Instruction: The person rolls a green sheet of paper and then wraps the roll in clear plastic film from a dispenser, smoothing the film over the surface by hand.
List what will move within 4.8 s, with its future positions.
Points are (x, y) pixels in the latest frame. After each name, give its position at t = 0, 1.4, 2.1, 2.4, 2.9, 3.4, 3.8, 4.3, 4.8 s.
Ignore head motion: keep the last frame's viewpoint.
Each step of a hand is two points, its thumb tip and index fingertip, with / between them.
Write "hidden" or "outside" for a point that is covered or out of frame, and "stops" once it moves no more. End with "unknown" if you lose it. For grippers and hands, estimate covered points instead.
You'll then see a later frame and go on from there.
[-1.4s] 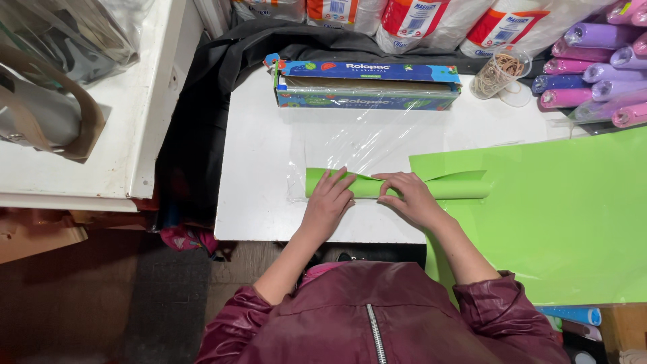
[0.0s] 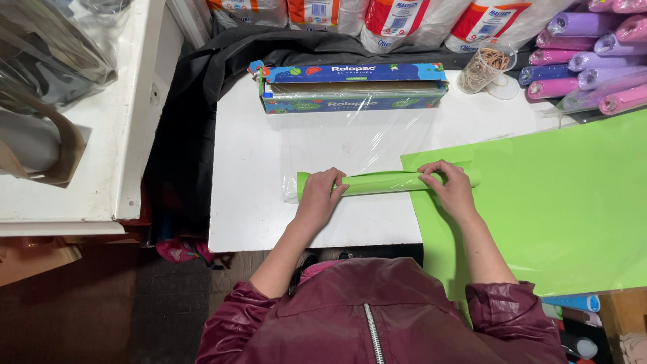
rolled green paper sheet: (385, 182) (383, 176) (386, 174) (386, 172) (383, 168) (382, 164) (383, 156) (381, 147) (379, 146)
clear plastic film sheet: (359, 150) (359, 148) (356, 147) (356, 144) (355, 143) (353, 139) stops
left hand: (346, 185)/(341, 190) (343, 178)/(339, 182) (293, 187)/(283, 181) (279, 175)/(276, 179) (337, 185)/(335, 171) (326, 179)/(324, 162) (332, 167)/(327, 147) (341, 158)/(348, 147) (339, 151)/(348, 141)
right hand: (420, 176)/(422, 175) (466, 156)/(460, 145) (374, 188)/(371, 165) (373, 183)/(371, 160) (371, 175)/(372, 155) (373, 169)/(382, 154) (391, 141)/(396, 149) (385, 118)/(388, 118) (255, 128)/(248, 100)

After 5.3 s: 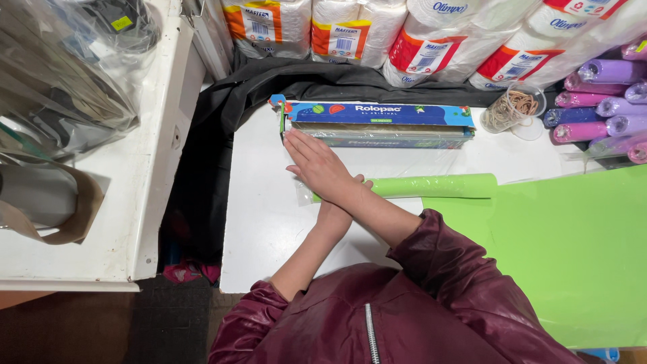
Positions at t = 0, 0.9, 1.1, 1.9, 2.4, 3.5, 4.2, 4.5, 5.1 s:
rolled green paper sheet: (402, 187) (403, 187) (403, 186) (403, 184) (409, 170) (431, 162) (427, 171) (426, 175) (433, 178)
clear plastic film sheet: (380, 175) (378, 175) (380, 176) (383, 177) (385, 170) (398, 169) (395, 179) (397, 183) (403, 178)
left hand: (359, 192)/(368, 183) (362, 196)/(369, 182) (362, 196)/(369, 181) (363, 193)/(368, 178) (356, 173)/(363, 159) (351, 190)/(362, 164) (318, 208)/(339, 192) (326, 203)/(338, 190) (336, 183)/(339, 162)
right hand: (285, 168)/(284, 141) (385, 158)/(380, 139) (423, 155)/(418, 139) (397, 204)/(402, 174) (407, 178)/(407, 160) (448, 173)/(449, 158) (459, 176)/(461, 159) (451, 189)/(448, 158) (453, 190)/(459, 173)

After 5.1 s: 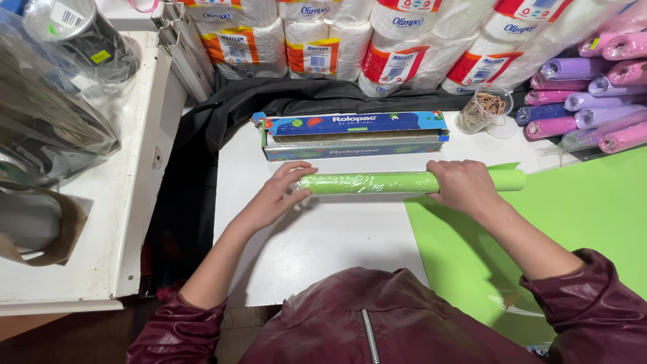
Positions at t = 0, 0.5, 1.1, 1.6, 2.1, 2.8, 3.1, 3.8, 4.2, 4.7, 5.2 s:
rolled green paper sheet: (409, 182) (404, 183) (394, 190) (376, 187) (380, 189) (380, 189) (380, 189) (380, 189) (378, 185) (359, 170) (359, 170)
clear plastic film sheet: (374, 183) (369, 181) (362, 191) (353, 188) (350, 189) (350, 189) (350, 189) (350, 189) (356, 186) (339, 173) (339, 173)
left hand: (313, 193)/(316, 173) (295, 181)/(282, 166) (314, 190)/(307, 175) (307, 194)/(299, 185) (261, 150)/(259, 137) (275, 151)/(270, 145) (266, 151)/(263, 145) (265, 147)/(260, 137) (277, 142)/(269, 147) (276, 141)/(272, 146) (280, 141)/(276, 148)
right hand: (431, 192)/(434, 176) (425, 194)/(428, 180) (413, 199)/(417, 182) (407, 196)/(408, 173) (441, 147)/(442, 132) (437, 145)/(436, 135) (377, 146)/(376, 139) (318, 174)/(314, 153) (380, 197)/(374, 179) (441, 131)/(444, 132) (435, 135)/(440, 145)

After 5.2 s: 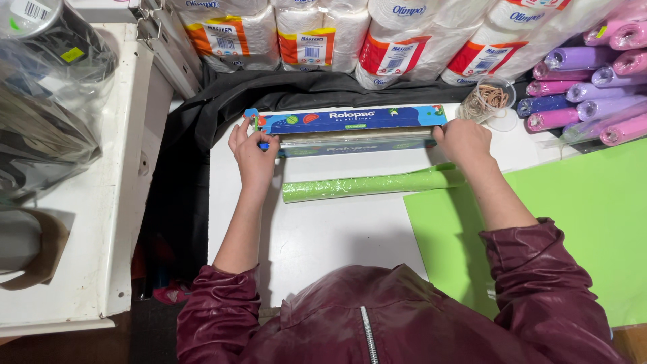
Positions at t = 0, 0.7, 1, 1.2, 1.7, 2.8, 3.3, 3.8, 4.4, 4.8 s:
clear plastic film sheet: (356, 135) (366, 101) (380, 77) (389, 73) (392, 149) (376, 180) (371, 182) (366, 185) (368, 177) (369, 177)
left hand: (277, 139)/(273, 146) (264, 87)/(266, 94) (260, 42)/(262, 54) (264, 35)/(268, 47) (306, 176)/(307, 183) (301, 232)/(300, 239) (294, 233)/(289, 232) (284, 176)/(276, 170) (294, 169)/(290, 168) (294, 166)/(290, 166)
right hand: (437, 129)/(443, 139) (472, 78)/(470, 84) (518, 40)/(512, 49) (538, 31)/(537, 42) (511, 150)/(507, 155) (473, 212)/(466, 213) (459, 212)/(464, 213) (436, 182)/(443, 170) (277, 151)/(273, 147) (297, 144)/(294, 145)

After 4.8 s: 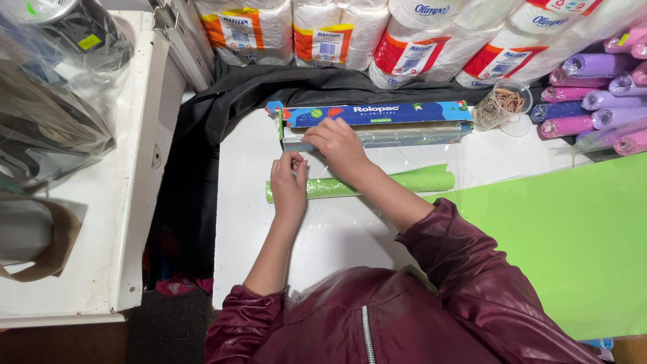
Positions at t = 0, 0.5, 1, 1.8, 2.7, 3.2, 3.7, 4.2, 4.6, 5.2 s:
rolled green paper sheet: (361, 185) (361, 185) (361, 185) (368, 183) (360, 199) (365, 209) stops
clear plastic film sheet: (336, 187) (336, 187) (336, 187) (344, 185) (337, 200) (342, 211) stops
clear plastic film sheet: (380, 177) (378, 179) (380, 181) (382, 183) (381, 195) (384, 210) (384, 206) (385, 205) (390, 211) (383, 216)
left hand: (304, 163)/(300, 162) (304, 162)/(300, 161) (303, 162)/(299, 161) (312, 200)/(297, 146) (291, 203)/(306, 189) (325, 234)/(321, 208) (316, 212)/(316, 216) (319, 206)/(322, 207) (316, 216)/(323, 218) (333, 186)/(334, 171)
right hand: (309, 140)/(306, 142) (380, 134)/(375, 138) (468, 132)/(462, 132) (447, 185)/(470, 156) (447, 205)/(463, 174) (445, 223)/(449, 198) (452, 197)/(456, 194) (450, 203)/(449, 196) (486, 199)/(472, 207) (418, 217)/(417, 204)

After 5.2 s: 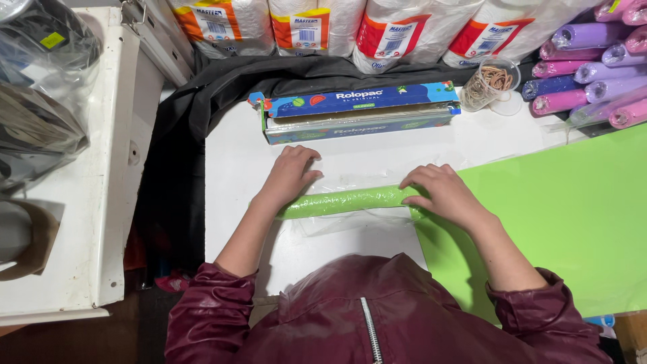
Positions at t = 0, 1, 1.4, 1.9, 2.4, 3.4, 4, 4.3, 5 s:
rolled green paper sheet: (348, 200) (348, 200) (348, 200) (348, 200) (348, 200) (347, 192) stops
clear plastic film sheet: (326, 203) (326, 203) (326, 203) (326, 203) (326, 203) (324, 196) (315, 193) stops
left hand: (318, 174)/(319, 159) (316, 182)/(312, 182) (317, 184)/(315, 180) (316, 188)/(313, 186) (316, 186)/(313, 183) (316, 193)/(311, 186) (372, 188)/(383, 174) stops
right hand: (404, 201)/(403, 188) (411, 172)/(414, 163) (413, 171)/(418, 170) (424, 175)/(428, 168) (437, 192)/(437, 184) (428, 198)/(429, 181) (432, 194)/(454, 186) (439, 199)/(445, 201) (424, 170)/(422, 167)

